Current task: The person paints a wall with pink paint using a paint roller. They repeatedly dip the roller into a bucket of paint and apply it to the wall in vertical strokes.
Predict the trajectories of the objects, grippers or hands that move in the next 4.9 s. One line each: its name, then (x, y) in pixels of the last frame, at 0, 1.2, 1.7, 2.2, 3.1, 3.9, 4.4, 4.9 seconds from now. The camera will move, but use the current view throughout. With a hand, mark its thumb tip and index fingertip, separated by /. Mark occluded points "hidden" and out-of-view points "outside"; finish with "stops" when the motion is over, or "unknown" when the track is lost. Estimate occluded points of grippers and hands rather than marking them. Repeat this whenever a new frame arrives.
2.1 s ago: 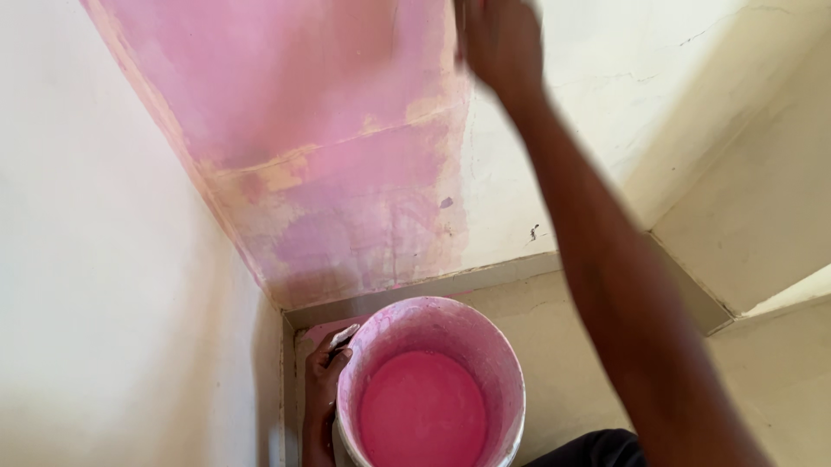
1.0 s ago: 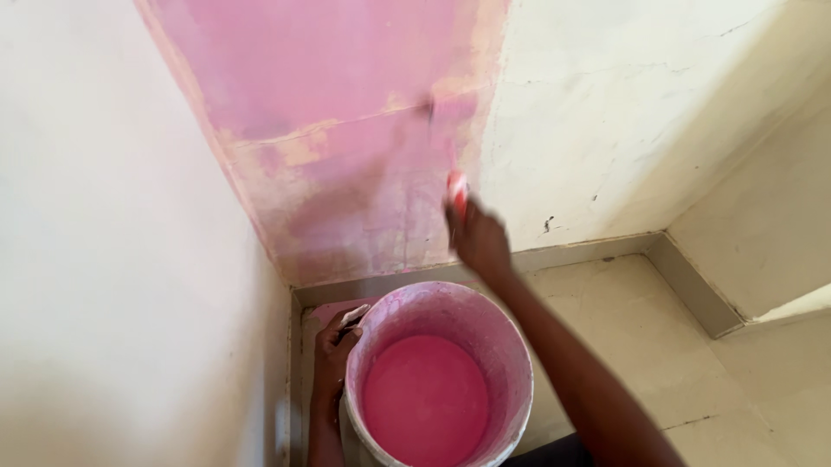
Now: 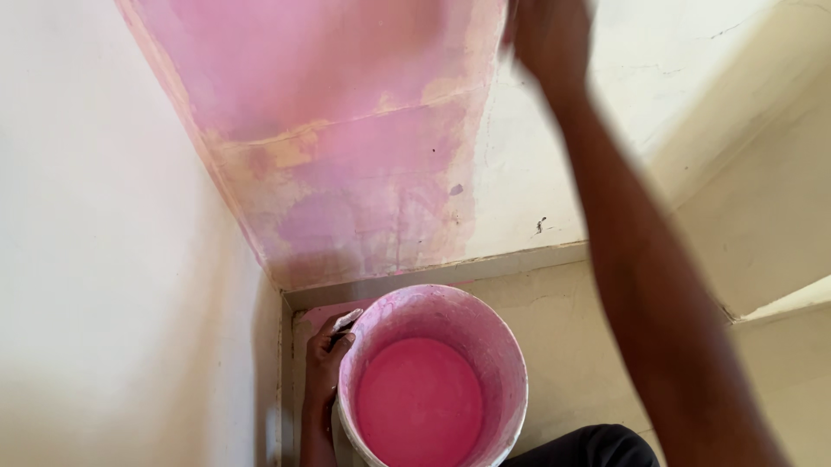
small paint roller with red handle: (512, 10) (467, 262) (487, 93) (469, 154) hidden (514, 133) outside outside
right hand: (498, 10)/outside (467, 292)/(478, 294) (477, 140)/(481, 143) (463, 192)/(473, 200) unknown

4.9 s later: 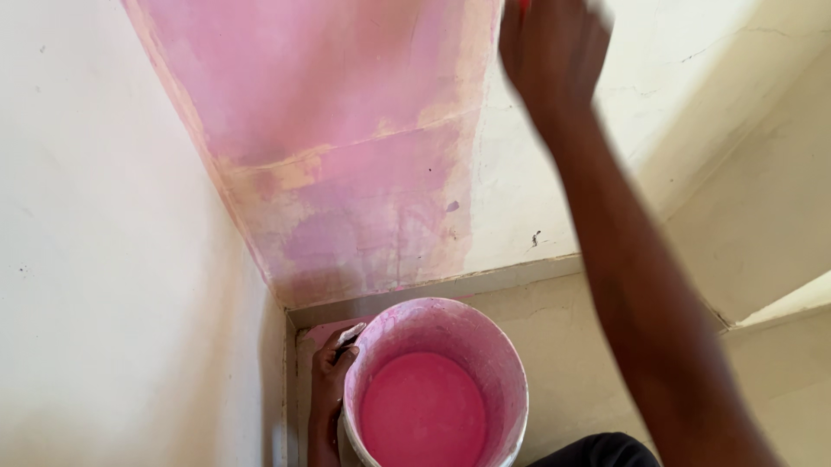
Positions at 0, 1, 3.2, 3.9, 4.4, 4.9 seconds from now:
small paint roller with red handle: (523, 4) hidden hidden (483, 398) (498, 444) (521, 386)
left hand: (358, 349)/(361, 328) (358, 348)/(361, 326) (358, 373)/(355, 353) (386, 391)/(377, 376) (396, 382)/(384, 368) (376, 381)/(366, 368)

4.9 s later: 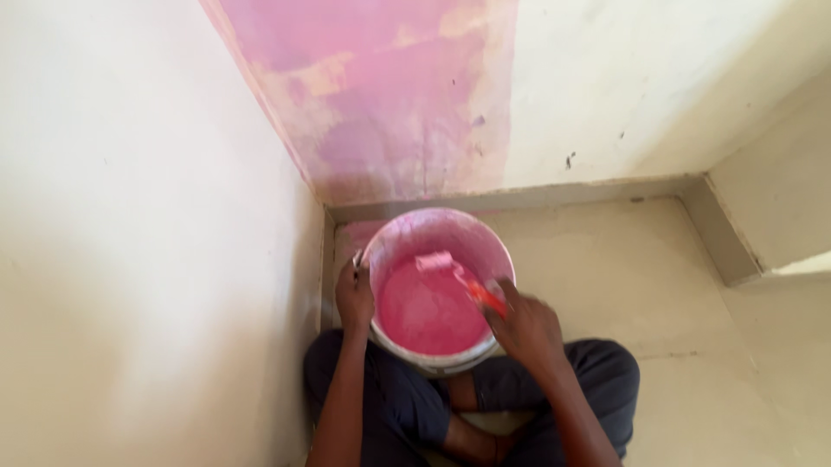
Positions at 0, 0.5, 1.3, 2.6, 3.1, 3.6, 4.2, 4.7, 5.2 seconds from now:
small paint roller with red handle: (467, 282) (466, 282) (461, 288) (433, 244) (459, 256) outside outside (455, 43) hidden
right hand: (483, 309)/(498, 281) (488, 297)/(501, 293) (481, 305)/(497, 298) (457, 261)/(440, 245) (480, 288)/(488, 265) (477, 42)/outside outside (448, 100)/(472, 56) unknown

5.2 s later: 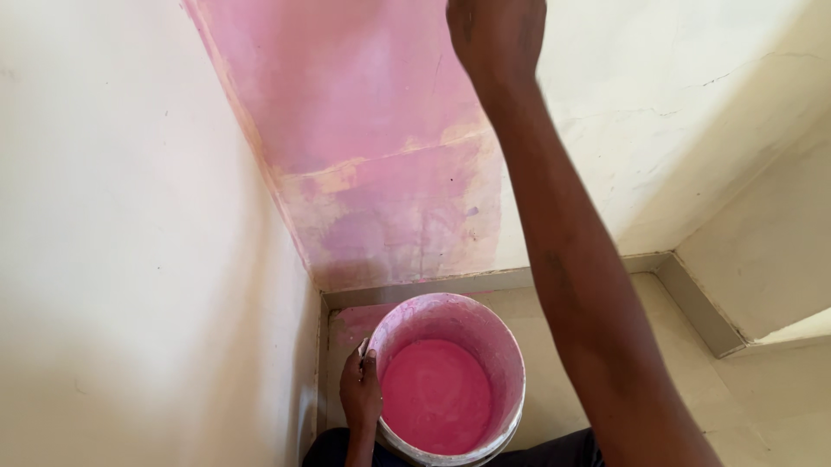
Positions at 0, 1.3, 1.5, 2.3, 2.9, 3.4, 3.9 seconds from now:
small paint roller with red handle: hidden (359, 18) (348, 114) (301, 119) (269, 122) (285, 178) (297, 221)
left hand: (370, 352)/(367, 344) (364, 358)/(363, 347) (362, 358)/(360, 346) (361, 358)/(358, 347) (359, 361)/(358, 350) (359, 358)/(356, 347) (358, 365)/(358, 350)

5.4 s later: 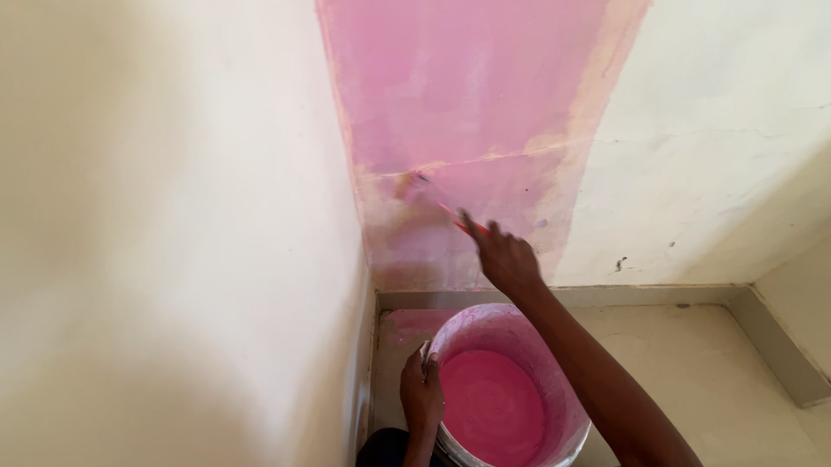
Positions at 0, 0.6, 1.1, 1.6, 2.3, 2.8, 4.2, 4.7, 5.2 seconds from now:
small paint roller with red handle: (449, 214) (472, 132) (492, 111) (513, 189) (591, 45) (565, 203) (567, 271) (563, 310) (584, 234)
left hand: (431, 355)/(427, 343) (432, 352)/(428, 343) (433, 351)/(430, 343) (436, 352)/(432, 342) (437, 351)/(433, 344) (448, 349)/(434, 339) (451, 343)/(436, 334) (450, 340)/(434, 332) (454, 343)/(441, 333)
right hand: (488, 240)/(471, 210) (460, 179)/(485, 153) (478, 162)/(509, 143) (500, 231)/(521, 221) (568, 97)/(610, 76) (554, 241)/(573, 238) (563, 301)/(578, 300) (557, 335)/(573, 334) (579, 264)/(595, 258)

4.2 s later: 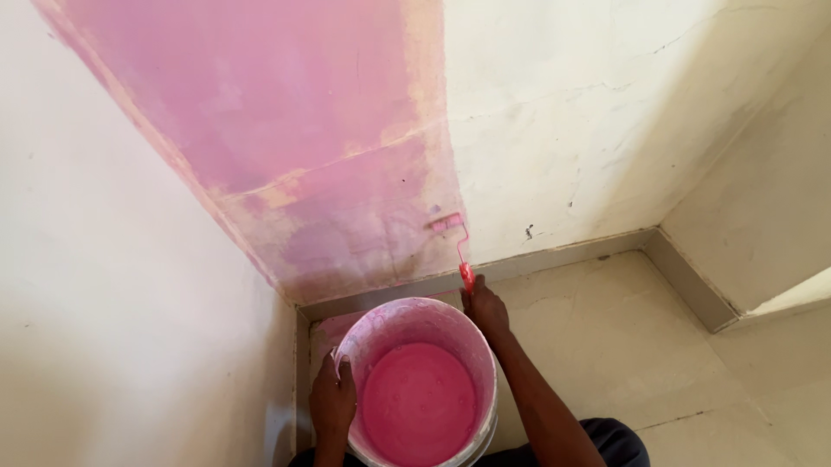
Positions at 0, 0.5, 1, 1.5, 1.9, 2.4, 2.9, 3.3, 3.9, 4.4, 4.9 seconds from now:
small paint roller with red handle: (462, 258) (470, 296) (462, 222) outside (418, 46) (429, 202) (430, 180) (425, 25) (414, 126) (401, 6) (387, 105)
left hand: (344, 359)/(333, 351) (346, 356)/(334, 349) (347, 359)/(339, 350) (342, 363)/(329, 353) (343, 365)/(329, 354) (365, 337)/(339, 320) (441, 214)/(432, 230) (431, 72)/(411, 85) (432, 169)/(425, 178) outside/(410, 17) (402, 150)/(391, 150)
right hand: (462, 290)/(478, 285) (467, 323)/(482, 318) (461, 253)/(477, 243) outside (415, 107)/(454, 74) (425, 249)/(447, 232) (440, 250)/(465, 202) (542, 337)/(555, 312) (544, 383)/(547, 360) stops

